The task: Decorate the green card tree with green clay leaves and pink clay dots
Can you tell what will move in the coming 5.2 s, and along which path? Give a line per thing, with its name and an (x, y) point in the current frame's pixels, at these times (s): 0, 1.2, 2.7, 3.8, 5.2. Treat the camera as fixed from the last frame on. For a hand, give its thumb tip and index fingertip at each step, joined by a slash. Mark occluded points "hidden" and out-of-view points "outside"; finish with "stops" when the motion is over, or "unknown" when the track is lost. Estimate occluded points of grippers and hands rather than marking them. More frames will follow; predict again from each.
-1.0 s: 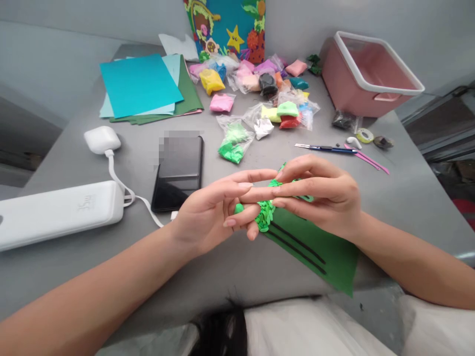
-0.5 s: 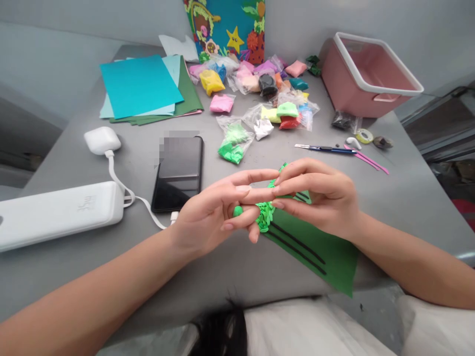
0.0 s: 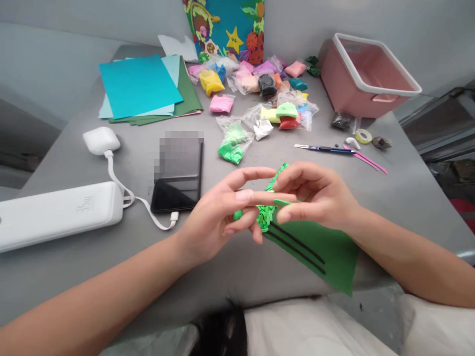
blue-handled craft knife: (327, 149) (314, 152) hidden (283, 169) (298, 203)
small green clay lump: (237, 215) (231, 199) (232, 200) (226, 198) (230, 200)
green clay leaf: (281, 203) (265, 174) (266, 174) (260, 174) (270, 191)
left hand: (267, 193)/(276, 175) (235, 160)/(257, 163) (220, 149)/(263, 165) (236, 166)/(253, 164) (276, 197)/(265, 182)
right hand: (282, 227)/(279, 190) (316, 155)/(308, 152) (297, 175)/(284, 178) (302, 171)/(289, 174) (285, 193)/(274, 198)

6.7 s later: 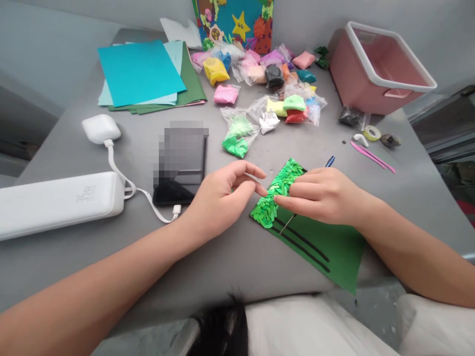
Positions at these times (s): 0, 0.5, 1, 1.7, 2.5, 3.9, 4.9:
blue-handled craft knife: (307, 194) (303, 198) (301, 199) (302, 201) (299, 203) (362, 162) (353, 181)
small green clay lump: hidden hidden hidden hidden hidden (239, 187) (235, 196)
left hand: (257, 181)/(264, 179) (254, 184)/(262, 181) (253, 192)/(262, 190) (250, 195)/(261, 195) (288, 195)/(271, 168) (248, 174)/(249, 158) (263, 172)/(262, 167)
right hand: (287, 200)/(288, 203) (283, 201)/(285, 205) (284, 208)/(279, 207) (286, 214)/(279, 211) (284, 195)/(272, 193) (317, 155)/(314, 155) (307, 173)/(306, 172)

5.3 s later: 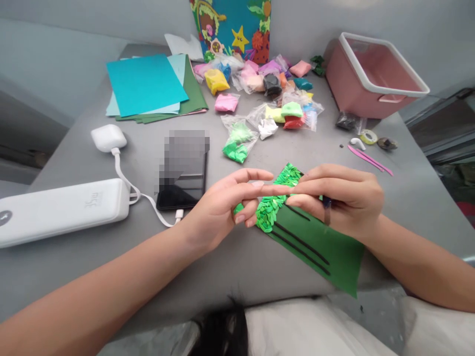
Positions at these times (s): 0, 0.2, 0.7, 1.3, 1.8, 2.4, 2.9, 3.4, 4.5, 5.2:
blue-handled craft knife: (327, 205) (321, 206) (320, 204) (336, 190) (357, 154) (360, 154) (333, 178) (308, 200) (313, 200) (301, 194)
small green clay lump: (238, 208) (239, 211) (240, 215) (233, 208) (229, 204) (230, 205) (229, 204) (234, 211) hidden hidden
green clay leaf: hidden hidden hidden hidden (274, 184) (275, 184) (276, 184) (282, 195) (277, 196) (277, 185)
left hand: (270, 185)/(270, 179) (274, 184)/(275, 177) (274, 186)/(279, 180) (273, 200)/(279, 184) (245, 159)/(265, 171) (245, 161)/(269, 172) (243, 157)/(272, 173) (254, 164)/(283, 182) (289, 201)/(277, 190) (258, 169)/(260, 174)
right hand: (289, 196)/(289, 198) (287, 197)/(286, 195) (286, 200)/(280, 196) (291, 232)/(296, 185) (310, 174)/(292, 177) (306, 179)/(290, 183) (304, 179)/(289, 183) (287, 200)/(281, 198) (286, 204)/(279, 200) (288, 188)/(278, 191)

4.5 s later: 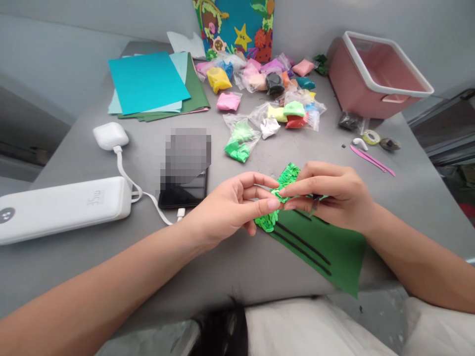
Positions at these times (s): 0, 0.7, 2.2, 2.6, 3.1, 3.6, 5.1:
blue-handled craft knife: (315, 201) (304, 195) (319, 164) (301, 189) (301, 183) (301, 184) (305, 205)
green clay leaf: (279, 196) (279, 185) (270, 189) (273, 188) (273, 190) (274, 190) hidden
left hand: (292, 201)/(279, 190) (261, 169)/(262, 173) (254, 192)/(264, 180) (254, 195)/(267, 182) (254, 196)/(267, 183) (256, 197)/(270, 187) (281, 190)/(271, 171)
right hand: (288, 204)/(281, 199) (291, 188)/(280, 191) (280, 189)/(270, 191) (289, 188)/(271, 187) (290, 192)/(273, 195) (293, 191)/(275, 194) (281, 197)/(275, 198)

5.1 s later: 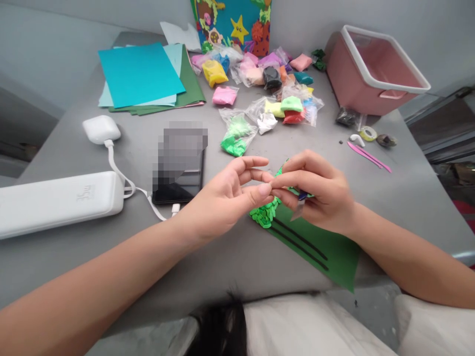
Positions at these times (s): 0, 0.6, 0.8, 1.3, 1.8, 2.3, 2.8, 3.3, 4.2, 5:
blue-handled craft knife: (301, 199) (307, 200) (335, 165) (337, 173) (334, 176) (337, 193) (329, 202) (322, 182) (368, 152) (321, 190)
small green clay lump: hidden hidden hidden (248, 180) (242, 191) (247, 194) (252, 201) (246, 201) (235, 196) (237, 198)
left hand: (277, 184)/(268, 166) (285, 194)/(276, 181) (276, 181)/(276, 184) (250, 172)/(254, 164) (248, 188)/(254, 167) (260, 185)/(268, 170) (264, 194)/(277, 173) (271, 215)/(277, 180) (253, 179)/(268, 164) (253, 182)/(270, 168)
right hand: (277, 191)/(271, 192) (282, 188)/(277, 192) (305, 157)/(293, 153) (299, 166)/(294, 165) (299, 169)/(292, 166) (295, 184)/(288, 183) (287, 196)/(284, 192) (283, 200)/(288, 191) (308, 171)/(290, 179) (291, 191)/(287, 185)

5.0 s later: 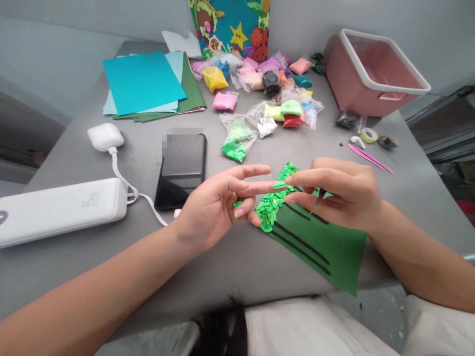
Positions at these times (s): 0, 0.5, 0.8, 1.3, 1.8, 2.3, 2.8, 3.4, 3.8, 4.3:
blue-handled craft knife: (321, 195) (319, 197) (306, 206) (306, 202) hidden hidden hidden hidden (319, 163) (307, 177)
green clay leaf: (279, 186) (281, 189) (274, 194) (273, 191) (270, 186) (269, 191) (270, 189) (272, 186) (271, 190) (270, 195)
left hand: (253, 187)/(271, 173) (270, 188)/(275, 179) (288, 194)/(274, 186) (288, 196)/(274, 189) (255, 180)/(260, 177) (251, 192)/(259, 179) (253, 195)/(262, 182) (257, 199)/(269, 187) (252, 198)/(263, 179) (249, 197)/(261, 178)
right hand: (291, 196)/(287, 191) (291, 191)/(287, 194) (284, 197)/(278, 199) (287, 193)/(277, 200) (282, 182)/(272, 187) (279, 187)/(269, 190) (281, 186)/(270, 189) (287, 184)/(271, 184) (289, 190)/(270, 193) (292, 193)/(271, 197)

